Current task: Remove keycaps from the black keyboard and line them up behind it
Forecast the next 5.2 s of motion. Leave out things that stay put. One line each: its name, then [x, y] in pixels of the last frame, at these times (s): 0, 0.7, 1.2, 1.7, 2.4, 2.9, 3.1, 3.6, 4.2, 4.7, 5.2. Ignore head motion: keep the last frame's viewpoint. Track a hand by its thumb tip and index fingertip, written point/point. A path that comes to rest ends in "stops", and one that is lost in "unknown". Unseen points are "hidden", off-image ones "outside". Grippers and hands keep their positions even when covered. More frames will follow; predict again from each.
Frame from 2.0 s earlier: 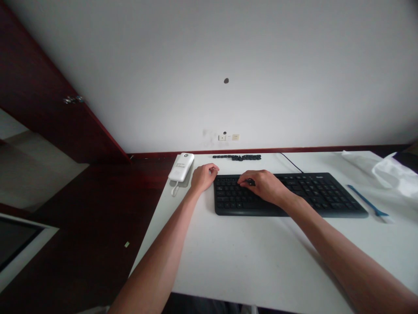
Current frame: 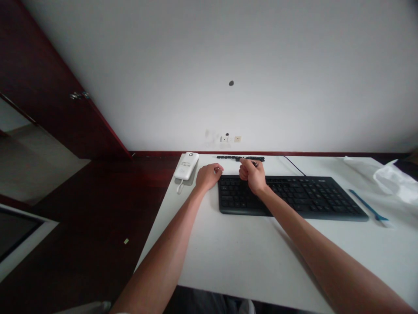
black-handled keycap tool: [255, 163] [251, 164] [251, 168] [265, 161] [248, 162] [248, 162] [247, 163] [244, 162] [247, 163] [247, 172] [246, 173]
black keycap: hidden hidden hidden hidden hidden [242, 162] [242, 163] [237, 166] [243, 166] [245, 178] [244, 179]
right hand: [239, 159]/[250, 171] [238, 162]/[247, 173] [240, 165]/[248, 177] [258, 158]/[254, 161] [249, 163]/[241, 157] [248, 164]/[240, 159] [245, 165]/[238, 160] [243, 164]/[236, 162] [243, 170]/[239, 166] [247, 185]/[242, 179] [247, 185]/[241, 184]

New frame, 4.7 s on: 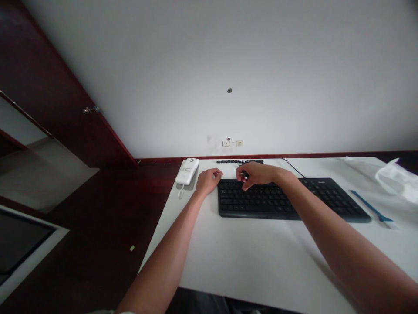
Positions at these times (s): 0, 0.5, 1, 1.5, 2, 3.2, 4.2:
black-handled keycap tool: [245, 175] [244, 177] [251, 170] [259, 165] [265, 162] [253, 172] [248, 176]
black keycap: [243, 181] [243, 182] [246, 181] [243, 175] [250, 167] [249, 182] hidden
right hand: [245, 188]/[241, 182] [246, 188]/[240, 187] [248, 182]/[244, 182] [245, 176]/[241, 175] [253, 170]/[243, 167] [252, 184]/[248, 182] [250, 188]/[246, 186]

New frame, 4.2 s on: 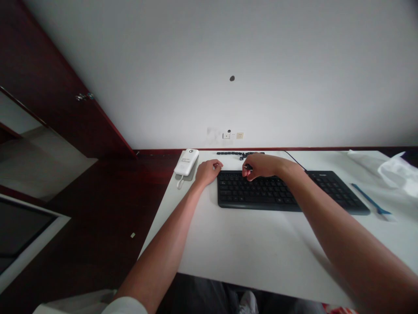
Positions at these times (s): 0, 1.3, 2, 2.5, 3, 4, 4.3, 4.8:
black-handled keycap tool: [249, 167] [256, 150] [257, 155] [253, 157] [252, 159] [248, 154] [251, 152] [257, 162]
black keycap: hidden hidden hidden hidden hidden [241, 159] [246, 159] [256, 176]
right hand: [250, 180]/[246, 177] [240, 147]/[256, 157] [239, 154]/[254, 162] [236, 156]/[250, 165] [237, 160]/[250, 169] [245, 158]/[242, 157] [248, 158]/[247, 158] [257, 176]/[257, 178]

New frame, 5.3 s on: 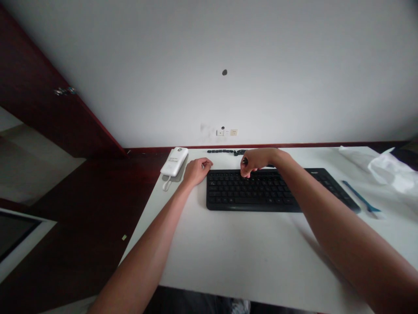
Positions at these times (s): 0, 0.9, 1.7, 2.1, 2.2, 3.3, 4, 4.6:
right hand: [245, 177]/[247, 178] [244, 179]/[248, 177] [247, 179]/[247, 178] [248, 177]/[249, 179] [248, 177]/[248, 179] [240, 151]/[256, 158] [233, 157]/[248, 167] [233, 158]/[249, 167]

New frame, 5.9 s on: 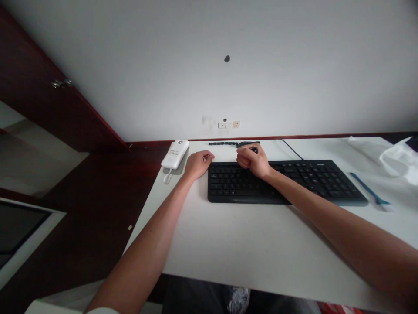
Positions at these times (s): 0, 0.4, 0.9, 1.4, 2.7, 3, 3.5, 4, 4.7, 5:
black-handled keycap tool: [254, 150] [255, 150] [251, 151] [264, 135] [257, 147] [254, 150] [262, 147] [256, 157] stops
black keycap: hidden hidden hidden hidden [248, 157] [248, 157] [253, 158] [250, 169] hidden hidden
right hand: [237, 150]/[252, 160] [237, 150]/[252, 160] [234, 152]/[250, 161] [247, 135]/[255, 145] [253, 152]/[249, 151] [252, 156]/[247, 154] [255, 158]/[252, 157] [254, 171]/[252, 169] stops

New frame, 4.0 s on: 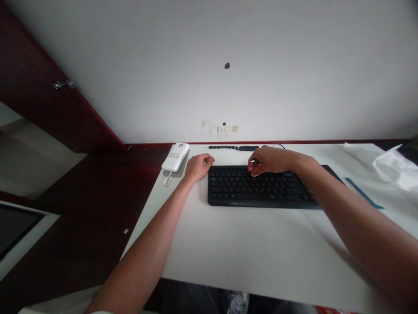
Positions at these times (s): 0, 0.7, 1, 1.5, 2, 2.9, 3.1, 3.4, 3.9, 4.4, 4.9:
black-handled keycap tool: [255, 161] [252, 165] [254, 163] [257, 158] [261, 150] [258, 153] [256, 155] [255, 155] [258, 143] [253, 154] [254, 153]
right hand: [254, 174]/[251, 173] [254, 175]/[251, 173] [254, 175]/[252, 171] [245, 147]/[260, 153] [244, 153]/[260, 159] [241, 156]/[258, 163] [240, 158]/[255, 166] [239, 158]/[254, 166] [247, 143]/[253, 151] [251, 156]/[244, 146] [249, 156]/[246, 157]

